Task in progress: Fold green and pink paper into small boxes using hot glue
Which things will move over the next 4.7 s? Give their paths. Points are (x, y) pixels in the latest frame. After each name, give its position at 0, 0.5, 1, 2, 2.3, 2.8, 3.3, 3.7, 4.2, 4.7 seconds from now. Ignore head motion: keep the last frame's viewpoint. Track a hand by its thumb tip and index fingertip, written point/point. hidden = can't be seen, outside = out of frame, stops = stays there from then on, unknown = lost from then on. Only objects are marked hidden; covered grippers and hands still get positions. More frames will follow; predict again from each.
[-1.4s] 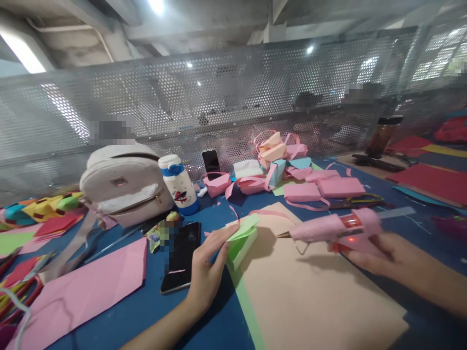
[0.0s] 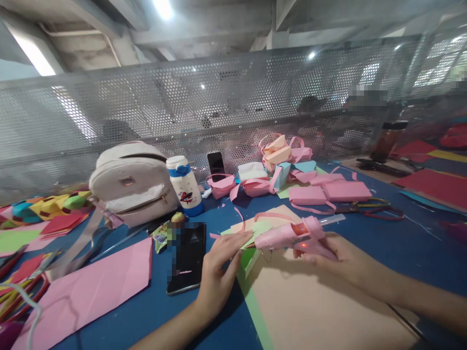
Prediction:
green folded paper box: (248, 253) (247, 253) (247, 252) (249, 248) (250, 246) (252, 244) stops
pink hot glue gun: (296, 236) (294, 236) (295, 236) (303, 233) (306, 233) (312, 232) (315, 231) stops
right hand: (297, 253)/(282, 235) (294, 251)/(279, 233) (297, 251)/(282, 235) (307, 249)/(304, 251) (311, 250)/(308, 251) (318, 248)/(319, 252) (321, 248)/(321, 252) (319, 245)/(318, 248) (320, 244)/(320, 249) (319, 242)/(317, 245)

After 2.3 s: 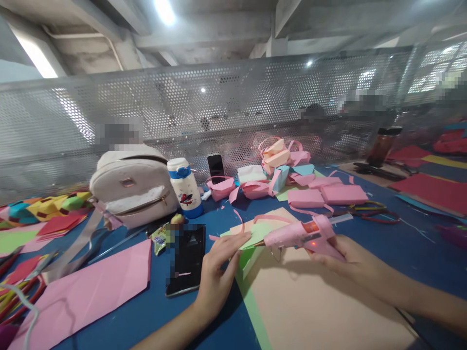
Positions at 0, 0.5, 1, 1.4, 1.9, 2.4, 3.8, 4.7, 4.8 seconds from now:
pink hot glue gun: (304, 235) (311, 234) (313, 233) (314, 232) (312, 232) (312, 231) (390, 217) (401, 232) (403, 234)
left hand: (241, 250)/(253, 237) (240, 249)/(252, 236) (241, 248)/(253, 237) (241, 248)/(253, 236) (240, 247)/(251, 235) (240, 246)/(249, 232) stops
right hand: (309, 251)/(307, 253) (316, 250)/(317, 254) (319, 249)/(319, 254) (317, 247)/(316, 250) (317, 245)/(318, 251) (317, 244)/(315, 247) (398, 217)/(410, 246) unknown

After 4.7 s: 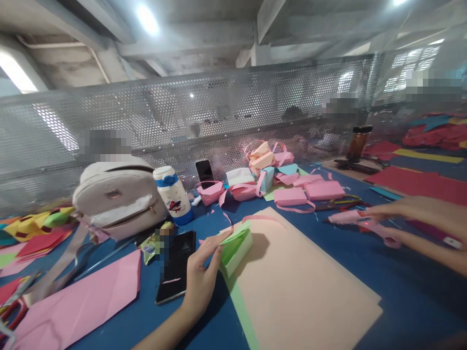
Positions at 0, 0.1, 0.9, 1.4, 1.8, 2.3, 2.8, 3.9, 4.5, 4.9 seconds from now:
green folded paper box: (236, 249) (236, 249) (235, 256) (237, 259) (238, 261) (238, 262) (238, 264) (241, 266) (242, 272) (242, 272)
left hand: (223, 245)/(232, 234) (223, 245)/(232, 234) (229, 257)/(242, 243) (230, 261)/(245, 245) (230, 263)/(246, 247) (231, 263)/(248, 248) (235, 260)/(242, 255) (235, 261)/(236, 268) (237, 259)/(241, 267) (238, 260)/(241, 268)

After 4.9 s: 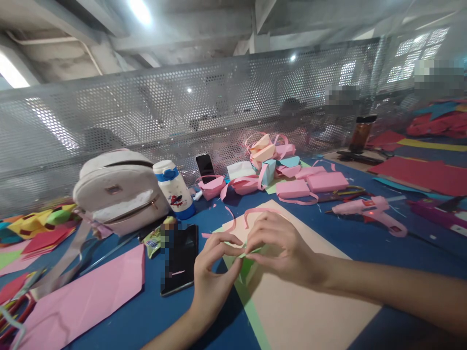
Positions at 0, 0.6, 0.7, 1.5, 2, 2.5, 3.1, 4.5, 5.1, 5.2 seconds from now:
green folded paper box: (246, 262) (245, 259) (245, 260) (245, 254) (245, 254) (243, 259) (244, 260) (245, 259) (246, 254) (247, 252)
left hand: (242, 251)/(245, 259) (239, 250)/(242, 257) (239, 249)/(241, 257) (233, 248)/(236, 254) (232, 246)/(235, 251) (237, 250)/(240, 258) (237, 251)/(242, 260) (239, 251)/(242, 260) (238, 249)/(240, 260) (234, 249)/(238, 259)
right hand: (246, 256)/(247, 255) (248, 253)/(247, 251) (248, 252)/(248, 251) (250, 244)/(253, 245) (260, 232)/(257, 237) (248, 251)/(248, 249) (248, 251)/(249, 253) (248, 254)/(248, 253) (253, 242)/(256, 246) (255, 237)/(258, 242)

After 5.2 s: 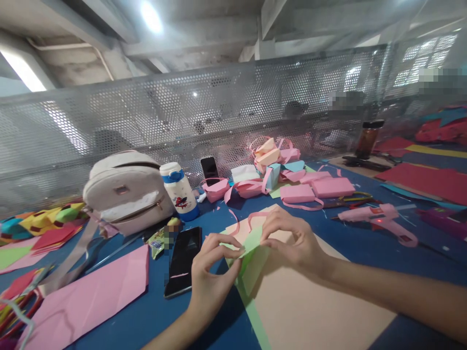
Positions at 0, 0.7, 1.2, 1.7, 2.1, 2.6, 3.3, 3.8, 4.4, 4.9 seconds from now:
green folded paper box: (252, 257) (250, 263) (252, 268) (253, 262) (253, 268) (254, 271) (253, 267) (253, 260) (250, 252) (252, 253)
left hand: (238, 252)/(242, 263) (244, 255)/(246, 265) (247, 256)/(248, 268) (247, 256)/(248, 270) (248, 258)/(249, 271) (252, 258)/(252, 273) (249, 259)/(249, 272) stops
right hand: (261, 242)/(263, 246) (254, 260)/(253, 259) (252, 261)/(253, 261) (259, 252)/(261, 255) (254, 267)/(251, 263) (255, 261)/(256, 264) (254, 267)/(250, 262) (258, 262)/(258, 262) (264, 252)/(261, 247) (256, 257)/(259, 256)

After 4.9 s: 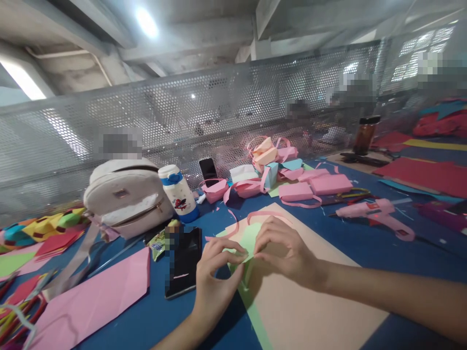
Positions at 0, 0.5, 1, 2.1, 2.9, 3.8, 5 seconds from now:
green folded paper box: (249, 253) (245, 245) (239, 244) (240, 245) (241, 268) (230, 271) (228, 259)
left hand: (244, 256)/(244, 269) (234, 250)/(237, 260) (224, 237)/(224, 240) (223, 236)/(230, 235) (233, 242)/(241, 243) (234, 241)/(244, 241) (223, 230)/(233, 234)
right hand: (252, 256)/(256, 255) (263, 225)/(264, 230) (260, 226)/(257, 233) (260, 227)/(262, 235) (240, 226)/(244, 233) (241, 235)/(244, 239) (248, 207)/(252, 214)

